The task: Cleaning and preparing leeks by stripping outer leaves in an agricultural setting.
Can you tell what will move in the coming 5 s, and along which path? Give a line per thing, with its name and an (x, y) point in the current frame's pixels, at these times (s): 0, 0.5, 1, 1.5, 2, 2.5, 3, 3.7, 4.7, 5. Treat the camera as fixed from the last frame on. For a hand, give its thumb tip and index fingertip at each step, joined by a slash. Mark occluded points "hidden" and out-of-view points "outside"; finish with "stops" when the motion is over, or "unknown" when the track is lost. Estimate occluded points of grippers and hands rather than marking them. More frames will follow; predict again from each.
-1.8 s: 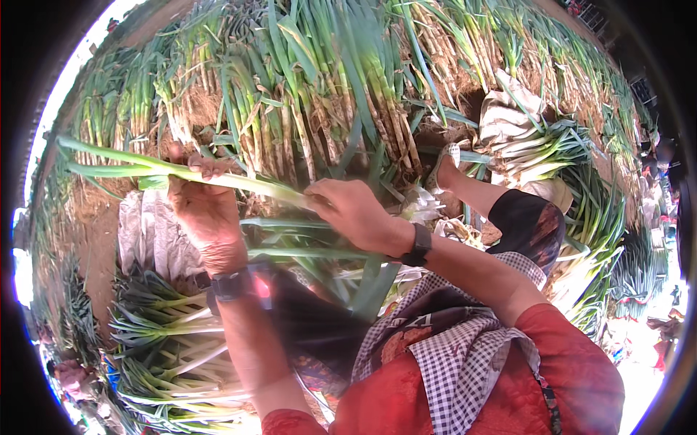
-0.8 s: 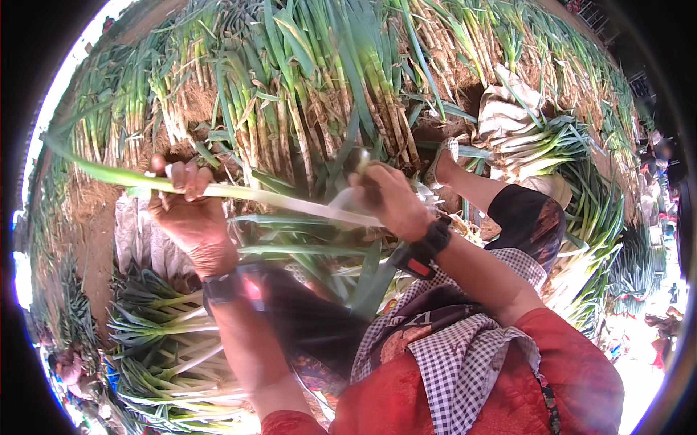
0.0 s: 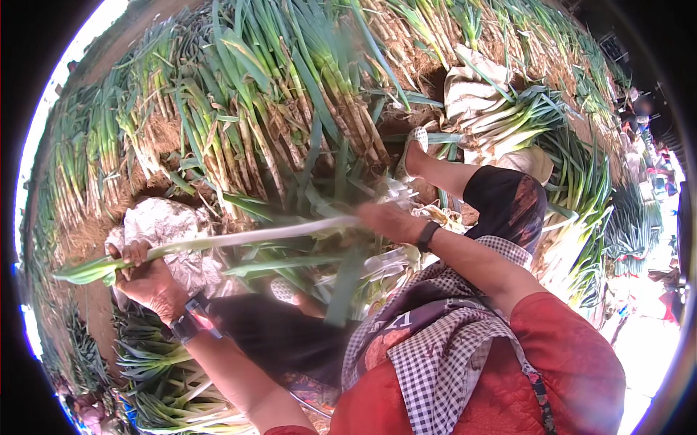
slender leek: (207, 241) (209, 219) (251, 170) (596, 153) (594, 219) hidden hidden hidden hidden hidden
thick leek with broad leaves: hidden hidden hidden hidden hidden (344, 87) (344, 101) (325, 124) (228, 191) (225, 211)
left hand: (113, 262)/(113, 246) (96, 260)/(99, 240) (78, 134)/(90, 105) (625, 174)/(604, 151) (249, 118)/(262, 111) (181, 190)/(194, 180) (215, 182)/(231, 182) (234, 164)/(249, 163) (160, 182)/(190, 156) (149, 203)/(184, 179)
right hand: (369, 222)/(365, 215) (354, 187)/(354, 155) (402, 192)/(400, 174) (573, 249)/(580, 233) (590, 250)/(592, 247) (379, 134)/(380, 132) (365, 150)/(372, 147) (325, 178)/(329, 179) (300, 200)/(300, 195) (287, 185)/(287, 200)

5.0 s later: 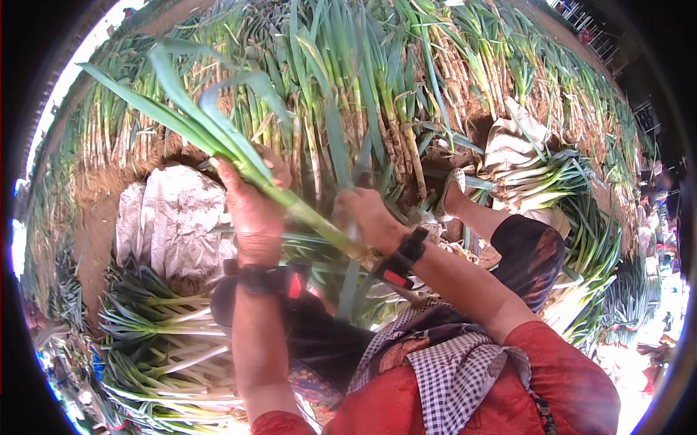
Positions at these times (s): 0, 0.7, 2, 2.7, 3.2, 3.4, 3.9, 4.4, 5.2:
thick leek with broad leaves: (283, 197) (295, 187) (284, 200) (284, 194) (276, 204) (278, 205) (259, 208) (301, 203) (269, 203)
left hand: (215, 163)/(258, 152) (235, 146)/(281, 121) (199, 163)/(234, 141) (206, 175)/(240, 145) (193, 168)/(238, 148) (200, 166)/(251, 156) (171, 179)/(220, 164) (227, 162)/(280, 161) (174, 178)/(214, 169)
right hand: (343, 191)/(340, 205) (327, 223)/(332, 200) (361, 288)/(361, 283) (327, 215)/(335, 206) (331, 213)/(333, 220) (349, 209)/(356, 217) (337, 234)/(332, 232) (352, 206)/(343, 205) (349, 249)/(354, 229)

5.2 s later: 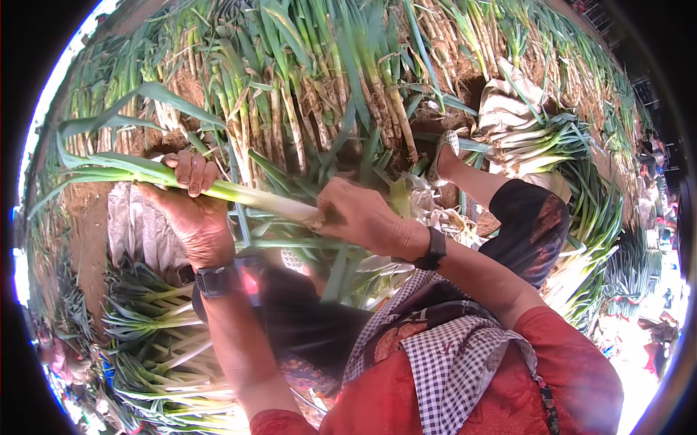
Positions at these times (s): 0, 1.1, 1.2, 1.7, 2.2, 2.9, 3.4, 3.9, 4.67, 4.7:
thick leek with broad leaves: (231, 191) (213, 186) (214, 186) (214, 196) (198, 205) (250, 199) (554, 80) (537, 150) stops
left hand: (131, 184)/(169, 166) (148, 171)/(178, 146) (142, 175)/(172, 149) (121, 202)/(157, 154) (103, 223)/(129, 175) (131, 183)/(166, 143) (417, 157)/(417, 155) (268, 184)/(264, 177) (368, 192)/(368, 191) (357, 189)/(357, 188)
right hand: (324, 229)/(327, 206) (331, 267)/(332, 262) (333, 258)/(335, 251) (400, 232)/(388, 216) (353, 193)/(354, 184) (382, 215)/(379, 206) (487, 135)/(488, 137) (446, 141)/(445, 139) (371, 174)/(375, 171) (375, 174)/(379, 175)

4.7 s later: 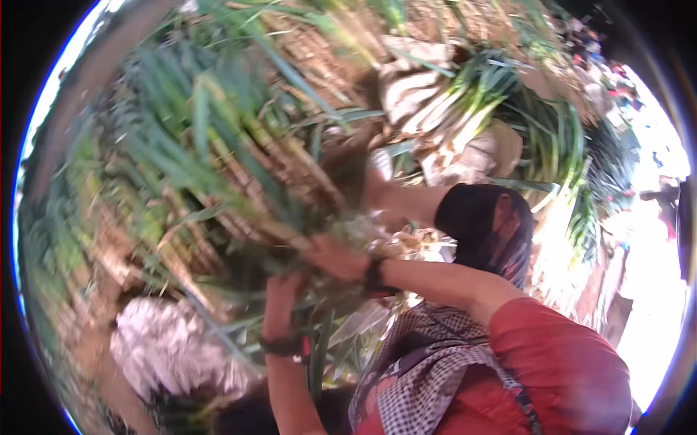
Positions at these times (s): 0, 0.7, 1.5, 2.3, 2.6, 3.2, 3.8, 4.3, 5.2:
long leek with a drooping leaf: (242, 209) (164, 255) (170, 284) (112, 302) (112, 331) (129, 322) (134, 310) (141, 292) (154, 281)
left hand: (296, 274)/(297, 269) (241, 302)/(229, 307) (185, 292)/(210, 276) (210, 383)/(163, 377) (218, 419)/(175, 415) (207, 408)/(190, 417) (203, 373)/(205, 400) (268, 360)/(256, 384) (221, 338)/(197, 307)
right hand: (302, 259)/(308, 252) (315, 311)/(321, 293) (326, 309)/(320, 296) (341, 359)/(327, 352) (358, 371)/(340, 361) (342, 349)/(327, 338) (337, 328)/(322, 314) (332, 322)/(324, 314) (337, 356)/(315, 347)

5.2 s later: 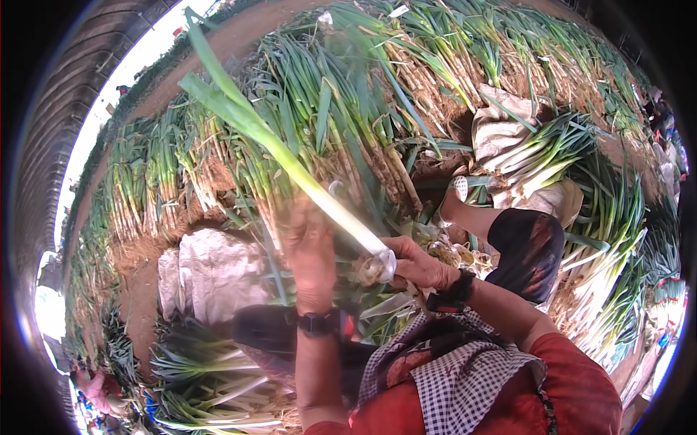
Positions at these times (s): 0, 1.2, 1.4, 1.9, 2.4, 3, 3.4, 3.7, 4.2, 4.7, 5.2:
long leek with a drooping leaf: (289, 163) (305, 165) (292, 180) (261, 222) (249, 222) (233, 258) (232, 266) (237, 269) (258, 265) (487, 58) (547, 135)
left hand: (312, 214)/(306, 193) (363, 255)/(357, 250) (278, 224)/(288, 207) (232, 218)/(248, 197) (230, 227)/(254, 205) (174, 268)/(186, 242) (167, 282)/(177, 255) (171, 288)/(183, 265) (194, 258)/(201, 244) (365, 170)/(374, 161) (340, 245)/(343, 248)
right hand: (381, 270)/(367, 262) (374, 261)/(371, 244) (375, 268)/(374, 249) (352, 283)/(345, 270) (317, 250)/(311, 256) (431, 257)/(433, 247) (390, 263)/(387, 252) (347, 268)/(343, 261) (374, 263)/(370, 251) (452, 162)/(450, 169) (542, 163)/(543, 167)

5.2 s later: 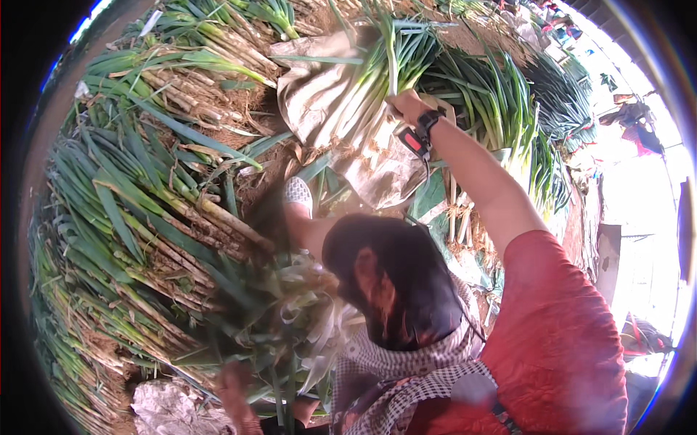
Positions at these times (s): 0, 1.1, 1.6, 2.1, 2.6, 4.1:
long leek with a drooping leaf: (393, 71) (372, 85) (364, 96) stops
left hand: (233, 363)/(238, 357) (276, 344)/(281, 345) (279, 340)/(284, 340) (262, 357)/(267, 353) (179, 421)/(185, 410) (215, 415)/(204, 401)
right hand: (396, 99)/(399, 103) (351, 129)/(356, 127) (345, 144)/(347, 147) (335, 151)/(338, 150) (124, 188)/(143, 159) (234, 347)/(243, 347)

